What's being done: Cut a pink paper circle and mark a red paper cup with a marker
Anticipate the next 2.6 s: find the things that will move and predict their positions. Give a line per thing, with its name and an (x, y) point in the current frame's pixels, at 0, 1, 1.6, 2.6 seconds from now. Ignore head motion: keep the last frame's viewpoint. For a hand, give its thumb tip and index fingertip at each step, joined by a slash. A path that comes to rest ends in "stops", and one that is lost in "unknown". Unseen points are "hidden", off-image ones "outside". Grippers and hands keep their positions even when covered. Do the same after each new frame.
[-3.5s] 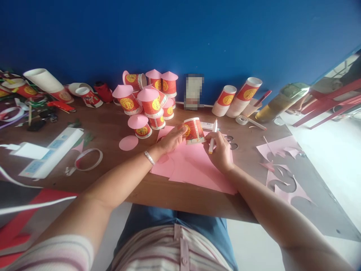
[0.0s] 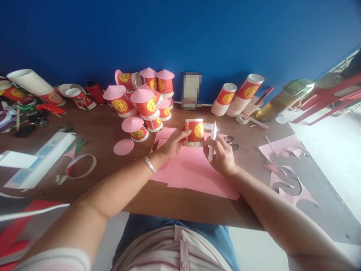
red paper cup with gold emblem: (194, 132) (190, 132) (193, 134) (203, 152)
white marker with orange end: (212, 142) (212, 145) (211, 158) (223, 135)
left hand: (192, 129)/(197, 128) (199, 140)/(198, 134) (202, 146)/(196, 136) (207, 168)/(210, 146)
right hand: (206, 145)/(202, 145) (204, 147)/(198, 139) (205, 152)/(202, 151) (218, 133)/(215, 132)

